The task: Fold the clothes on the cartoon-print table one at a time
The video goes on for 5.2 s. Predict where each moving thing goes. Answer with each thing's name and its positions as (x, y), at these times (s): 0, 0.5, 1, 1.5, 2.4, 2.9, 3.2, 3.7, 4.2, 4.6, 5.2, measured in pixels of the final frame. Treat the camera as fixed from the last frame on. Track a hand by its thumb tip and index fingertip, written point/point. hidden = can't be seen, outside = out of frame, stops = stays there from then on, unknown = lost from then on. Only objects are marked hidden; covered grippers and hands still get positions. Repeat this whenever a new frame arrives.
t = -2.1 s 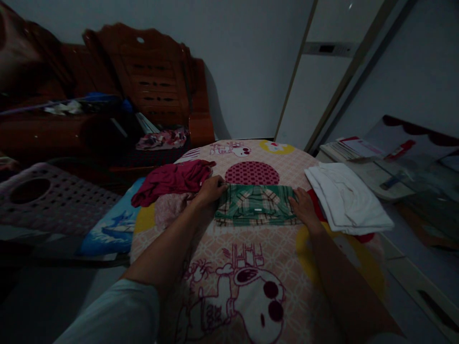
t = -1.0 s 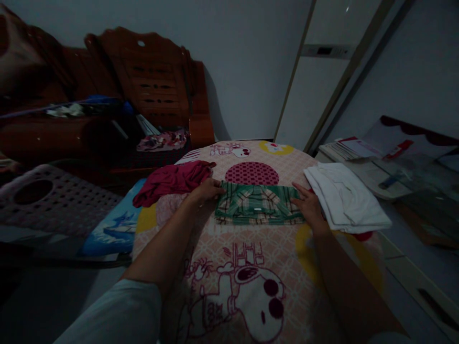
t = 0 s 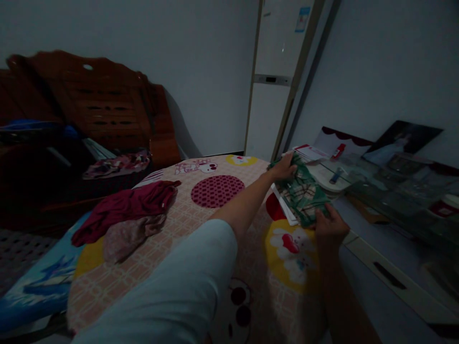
magenta shirt: (128, 207) (128, 207) (114, 212) (125, 209) (224, 197) (232, 201) (231, 201) (231, 200) (231, 201) (194, 195) (208, 198)
pale pink garment: (131, 237) (131, 237) (131, 237) (131, 237) (131, 237) (131, 217) (126, 221) (110, 221) stops
left hand: (295, 167)/(296, 154) (238, 193)/(241, 185) (160, 196)/(160, 191) (140, 194)/(142, 189) (214, 193)/(218, 188) (173, 201)/(174, 195) (176, 194)/(177, 191) (228, 214)/(232, 210) (220, 198)/(219, 201) (152, 178)/(153, 177) (184, 213)/(185, 186)
right hand: (318, 209)/(325, 204) (272, 205)/(271, 198) (229, 213)/(228, 215) (231, 214)/(230, 214) (247, 202)/(248, 197) (260, 200)/(262, 192) (258, 199)/(260, 189) (257, 196)/(257, 189) (257, 194)/(259, 192) (250, 197)/(258, 185) (233, 182)/(237, 180)

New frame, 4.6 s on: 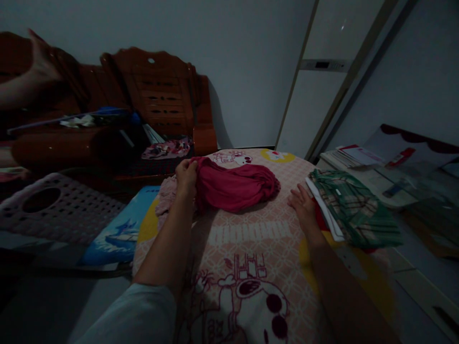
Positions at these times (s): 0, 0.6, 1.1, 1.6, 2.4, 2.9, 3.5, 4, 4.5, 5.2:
magenta shirt: (233, 186) (244, 191) (242, 185) (270, 188) (262, 208) (272, 214) (270, 219) (259, 194) (256, 192) (257, 197)
left hand: (198, 165)/(199, 164) (221, 202)/(223, 176) (197, 179)/(193, 166) (187, 151)/(192, 141) (221, 192)/(220, 190) (223, 188)/(227, 187) (219, 180)/(221, 171) (232, 192)/(232, 190) (238, 220)/(245, 218) (178, 203)/(188, 200)
right hand: (288, 197)/(297, 185) (271, 178)/(273, 177) (281, 174)/(284, 170) (353, 175)/(350, 168) (297, 203)/(296, 195) (321, 213)/(318, 201) (323, 192)/(321, 181) (293, 199)/(290, 197) (283, 223)/(277, 218) (355, 206)/(354, 202)

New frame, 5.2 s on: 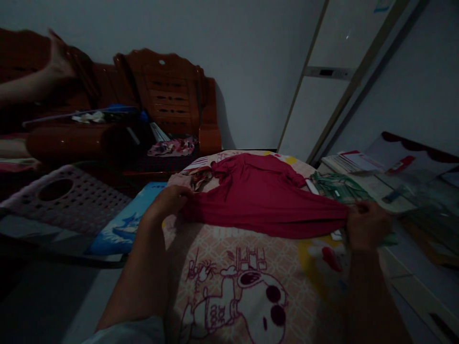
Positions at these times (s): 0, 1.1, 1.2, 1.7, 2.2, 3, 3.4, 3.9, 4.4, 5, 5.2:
magenta shirt: (260, 196) (257, 193) (258, 193) (257, 193) (258, 191) (258, 212) (259, 215) (256, 216) (255, 216) stops
left hand: (184, 198)/(194, 196) (230, 218)/(236, 221) (230, 220)/(236, 222) (229, 225)/(239, 220) (231, 216)/(239, 213) (236, 270)/(245, 270) (248, 237)/(244, 242) (222, 185)/(227, 183) (211, 181)/(215, 178) (201, 216)/(198, 217) (186, 228)/(186, 224)
right hand: (353, 208)/(352, 204) (276, 230)/(275, 232) (274, 233)/(275, 235) (276, 230)/(272, 231) (280, 219)/(276, 219) (299, 265)/(290, 273) (280, 245)/(286, 256) (263, 229)/(258, 227) stops

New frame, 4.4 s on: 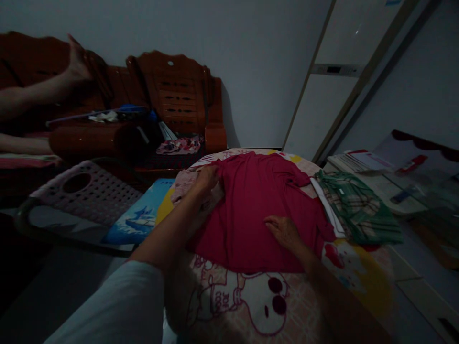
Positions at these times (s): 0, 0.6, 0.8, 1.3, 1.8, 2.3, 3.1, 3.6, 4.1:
left hand: (217, 177)/(220, 175) (207, 210)/(204, 211) (193, 221)/(192, 217) (228, 200)/(230, 190) (261, 192)/(264, 189) (278, 210)/(281, 199) (227, 181)/(225, 177) (207, 211)/(199, 209) (215, 224)/(221, 209)
right hand: (267, 224)/(261, 222) (267, 224)/(262, 222) (267, 224)/(262, 222) (267, 224)/(262, 222) (267, 224)/(262, 223) (294, 211)/(291, 208) (258, 233)/(252, 232) (258, 235)/(251, 233) (254, 236)/(248, 228)

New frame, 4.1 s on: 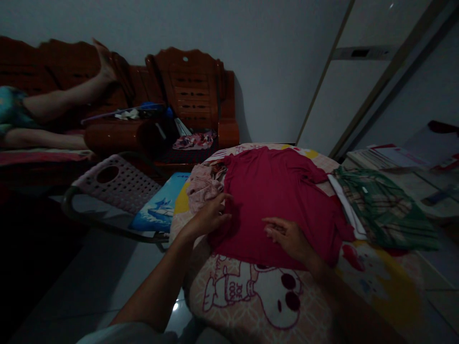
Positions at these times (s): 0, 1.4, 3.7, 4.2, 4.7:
magenta shirt: (274, 207) (292, 206) (290, 206) (273, 205) (269, 205)
right hand: (267, 230)/(261, 222) (275, 237)/(270, 235) (247, 252)/(244, 254) (221, 256)/(219, 259) (244, 258)/(241, 259)

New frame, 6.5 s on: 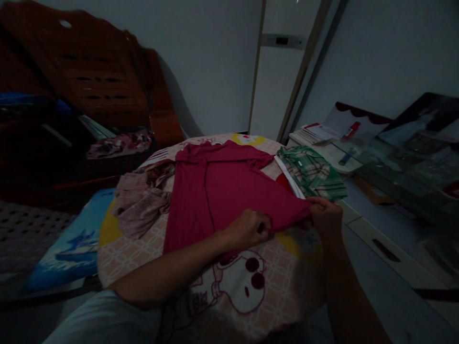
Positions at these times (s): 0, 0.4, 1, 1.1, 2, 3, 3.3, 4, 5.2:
magenta shirt: (227, 195) (229, 199) (230, 200) (230, 200) (234, 204) (232, 201) (232, 201) (232, 201) (236, 206)
left hand: (264, 233)/(268, 236) (273, 245)/(275, 250) (274, 242)/(284, 229) (274, 243)/(282, 229) (278, 250)/(287, 235) (280, 251)/(289, 236) (280, 250)/(289, 236) (176, 211)/(174, 213) (194, 242)/(192, 240)
right hand: (310, 207)/(305, 200) (313, 222)/(309, 219) (270, 173)/(267, 166) (267, 169)/(265, 158) (261, 153)/(261, 145) unknown

